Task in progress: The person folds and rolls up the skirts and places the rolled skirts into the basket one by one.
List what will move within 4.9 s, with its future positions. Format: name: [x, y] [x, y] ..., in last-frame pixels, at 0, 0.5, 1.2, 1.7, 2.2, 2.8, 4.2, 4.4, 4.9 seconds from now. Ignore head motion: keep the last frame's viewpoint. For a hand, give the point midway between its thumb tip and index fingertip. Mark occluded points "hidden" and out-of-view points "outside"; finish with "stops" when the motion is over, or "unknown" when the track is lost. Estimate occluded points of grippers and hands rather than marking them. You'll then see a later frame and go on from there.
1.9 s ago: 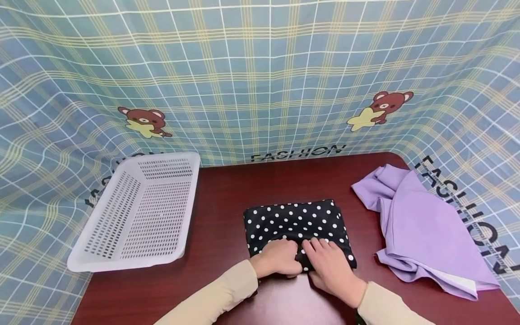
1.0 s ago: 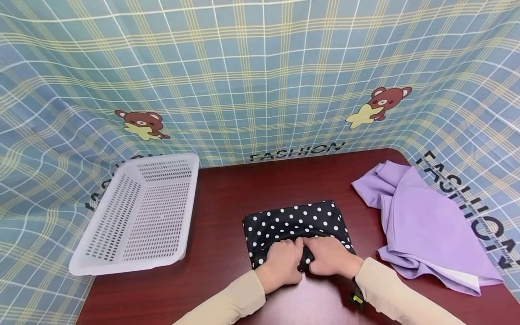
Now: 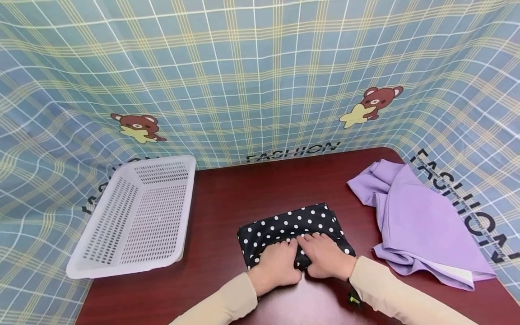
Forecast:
black polka dot skirt: [295, 235] [293, 236] [294, 236] [295, 239] [296, 242] [297, 246] [299, 254] stops

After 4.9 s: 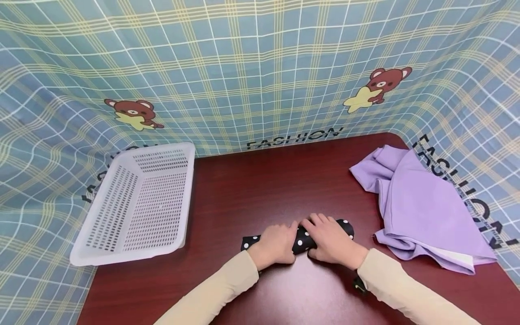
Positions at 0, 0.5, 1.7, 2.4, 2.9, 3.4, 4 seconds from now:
black polka dot skirt: [300, 239] [297, 238] [294, 241] [288, 247] [286, 253] [275, 230] [149, 189]
left hand: [293, 244] [293, 242] [280, 246] [278, 250] [276, 260] [257, 239] [142, 205]
right hand: [307, 239] [305, 239] [304, 238] [310, 242] [311, 247] [290, 217] [158, 163]

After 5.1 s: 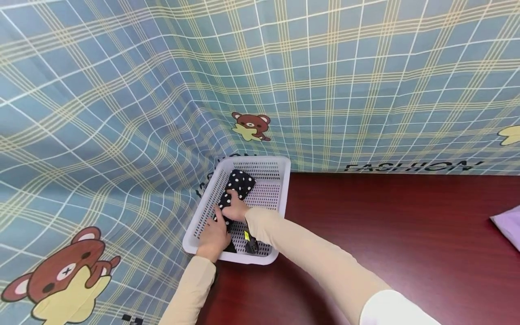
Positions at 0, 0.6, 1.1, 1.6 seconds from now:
left hand: [220, 220] [223, 215] [231, 225] [251, 191]
right hand: [225, 199] [234, 190] [242, 191] [298, 154]

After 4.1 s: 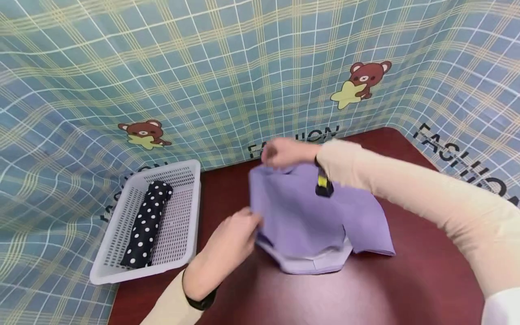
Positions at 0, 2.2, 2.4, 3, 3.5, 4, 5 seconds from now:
lavender skirt: [317, 218] [301, 223] [294, 226] [306, 224] [311, 210] [301, 218] [297, 219]

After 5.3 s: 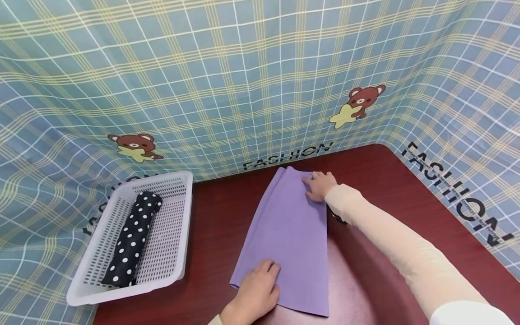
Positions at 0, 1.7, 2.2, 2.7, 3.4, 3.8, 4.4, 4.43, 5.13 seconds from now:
lavender skirt: [288, 239] [298, 224] [305, 233] [301, 235] [299, 232] [306, 234] [306, 235] [306, 236] [305, 231]
left hand: [278, 278] [276, 246] [281, 233] [274, 222] [303, 294] [300, 296] [303, 306] [304, 305] [302, 292]
right hand: [305, 186] [357, 252] [328, 293] [296, 289] [328, 273] [347, 278] [329, 304] [329, 304] [327, 291]

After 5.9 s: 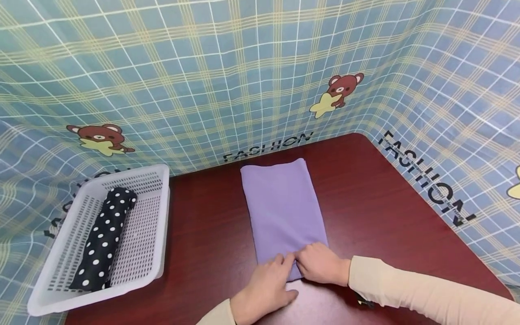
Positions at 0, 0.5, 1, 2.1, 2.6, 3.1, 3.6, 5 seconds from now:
left hand: [292, 273] [284, 263] [284, 258] [288, 250] [289, 246] [287, 251] [289, 258] [293, 260]
right hand: [301, 264] [294, 259] [296, 255] [298, 246] [299, 240] [302, 245] [303, 246] [307, 250]

